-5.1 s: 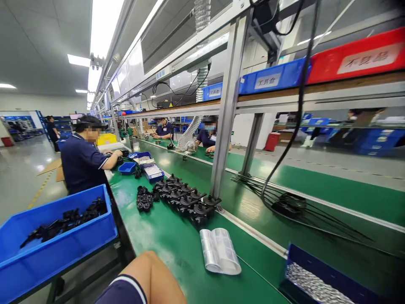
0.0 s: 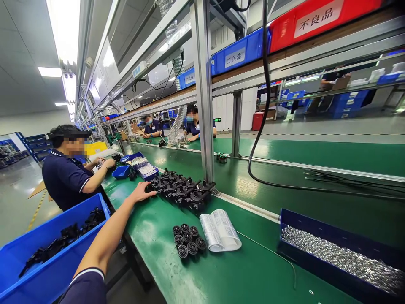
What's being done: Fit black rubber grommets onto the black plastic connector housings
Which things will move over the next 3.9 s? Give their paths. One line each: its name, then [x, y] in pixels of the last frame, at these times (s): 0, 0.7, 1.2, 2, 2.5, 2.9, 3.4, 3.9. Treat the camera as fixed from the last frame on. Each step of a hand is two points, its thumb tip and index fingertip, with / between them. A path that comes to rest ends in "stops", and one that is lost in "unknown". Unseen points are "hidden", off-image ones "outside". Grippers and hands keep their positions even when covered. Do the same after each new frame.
bunch of black rubber grommets: [150, 188] [154, 227] [169, 261] outside [313, 303] stops
black plastic connector housing: hidden hidden hidden hidden hidden [209, 258] outside outside
left hand: [153, 191]/[152, 185] [159, 235]/[161, 220] [176, 270]/[181, 253] outside outside/[298, 276] [206, 261]/[214, 254] outside outside

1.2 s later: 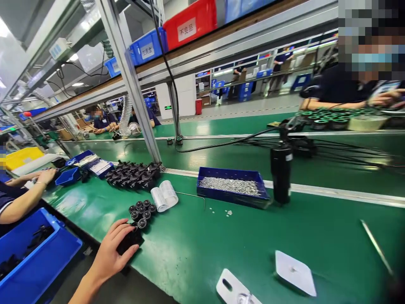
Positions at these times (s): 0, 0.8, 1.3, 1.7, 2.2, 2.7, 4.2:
bunch of black rubber grommets: [130, 241] [201, 227] [212, 217] stops
black plastic connector housing: hidden hidden hidden [158, 222] [207, 249] [206, 241] [206, 233]
left hand: [134, 244]/[136, 229] [209, 239]/[210, 222] [199, 222]/[201, 206] [156, 226]/[161, 218] [208, 262]/[212, 251] [207, 249]/[208, 238] [211, 242]/[216, 223]

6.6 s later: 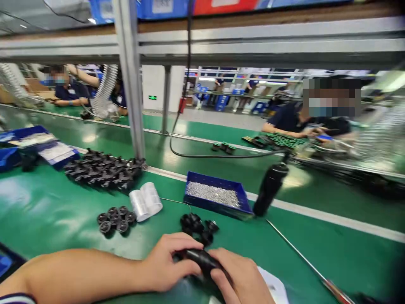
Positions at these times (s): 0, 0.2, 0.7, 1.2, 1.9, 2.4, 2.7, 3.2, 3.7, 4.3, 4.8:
black plastic connector housing: [196, 258] [198, 252] [200, 249] [245, 236] stops
black rubber grommet: [210, 264] [211, 258] [212, 254] [246, 234] stops
black plastic connector housing: hidden hidden hidden hidden [177, 246] [192, 254] [192, 252] [191, 250] [192, 253] [192, 256] [193, 260]
black rubber grommet: hidden hidden hidden hidden [223, 238] [214, 248] [204, 253] [207, 252] [204, 255] [206, 261] [208, 266]
left hand: [205, 271]/[207, 249] [200, 262]/[205, 242] [195, 254]/[205, 236] [133, 218]/[147, 192] [173, 249]/[188, 238] [198, 267]/[198, 252] [200, 266]/[204, 246] [199, 263]/[204, 243] [199, 268]/[204, 244] [198, 269]/[203, 247] [200, 275]/[205, 250]
right hand: [217, 267]/[210, 266] [220, 263]/[207, 247] [211, 260]/[208, 248] [247, 234]/[246, 226] [226, 248]/[224, 247] [218, 256]/[208, 237] [214, 259]/[204, 243] [213, 259]/[207, 248] [211, 264]/[203, 253] [207, 267]/[201, 253] [211, 269]/[202, 257]

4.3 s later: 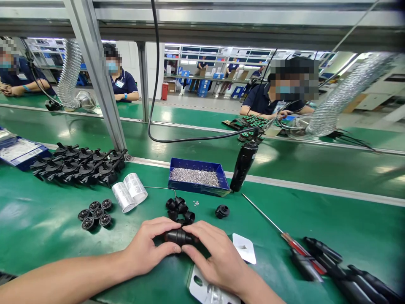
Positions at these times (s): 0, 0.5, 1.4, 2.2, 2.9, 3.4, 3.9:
black plastic connector housing: [175, 237] [176, 240] [177, 233] [196, 227] [210, 222] stops
black rubber grommet: [187, 239] [188, 243] [189, 234] [201, 226] [211, 221] stops
black plastic connector housing: hidden hidden hidden hidden [107, 206] [152, 234] [175, 251]
left hand: [180, 247]/[184, 227] [182, 252]/[185, 229] [173, 239]/[178, 213] [91, 228]/[109, 220] [91, 228]/[101, 229] [157, 244]/[152, 238] [184, 272]/[174, 247]
right hand: [188, 244]/[183, 232] [191, 245]/[183, 236] [189, 239]/[185, 229] [206, 226]/[187, 212] [196, 240]/[195, 238] unknown

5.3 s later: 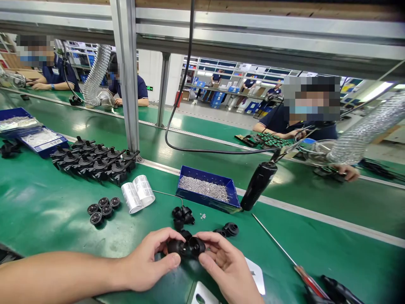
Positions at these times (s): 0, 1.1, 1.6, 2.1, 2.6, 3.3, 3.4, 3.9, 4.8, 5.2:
black plastic connector housing: [178, 248] [178, 253] [179, 254] [178, 256] [177, 255] [179, 261] [178, 259] [178, 255] stops
black rubber grommet: [195, 247] [194, 256] [192, 257] [190, 259] [191, 258] [191, 266] [191, 264] [190, 258] stops
left hand: [184, 260]/[186, 248] [182, 266]/[187, 251] [182, 269]/[188, 250] [181, 269]/[188, 251] [181, 267]/[188, 253] [182, 272]/[188, 262] [183, 271]/[189, 259] [184, 266]/[188, 252] [185, 270]/[190, 256] [187, 274]/[190, 247]
right hand: [199, 252]/[196, 239] [192, 263]/[193, 253] [190, 266]/[191, 252] [195, 266]/[186, 251] [190, 264]/[187, 252] [200, 267]/[187, 260] [200, 266]/[187, 259] [194, 263]/[186, 250] [190, 265]/[188, 257] [196, 269]/[190, 250]

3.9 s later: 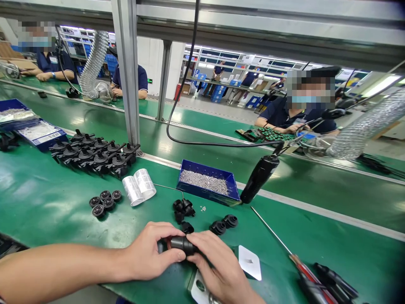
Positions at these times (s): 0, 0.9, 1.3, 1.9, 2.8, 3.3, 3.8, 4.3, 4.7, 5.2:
black plastic connector housing: [179, 245] [180, 246] [181, 245] [201, 240] [211, 220] stops
black rubber grommet: [191, 247] [193, 249] [190, 248] [206, 241] [211, 218] stops
black plastic connector housing: hidden hidden hidden hidden hidden [173, 237] [180, 237] [182, 238] [180, 238] [179, 242]
black rubber grommet: [187, 228] [187, 228] [187, 228] [187, 228] [197, 242] [214, 225] [196, 241] [195, 242] [191, 242] [193, 245]
left hand: [185, 254]/[189, 242] [186, 259]/[191, 245] [189, 262]/[191, 238] [179, 251]/[182, 206] [107, 204]/[123, 198] [174, 249]/[186, 231] [188, 253]/[187, 234] [184, 247]/[195, 229] [183, 247]/[195, 228] [185, 252]/[193, 232]
right hand: [195, 252]/[187, 240] [192, 253]/[189, 246] [196, 258]/[190, 240] [201, 242]/[202, 233] [197, 247]/[193, 234] [220, 224]/[208, 215] [199, 248]/[195, 233] [195, 248]/[193, 236] [196, 248]/[191, 238] [194, 252]/[192, 234]

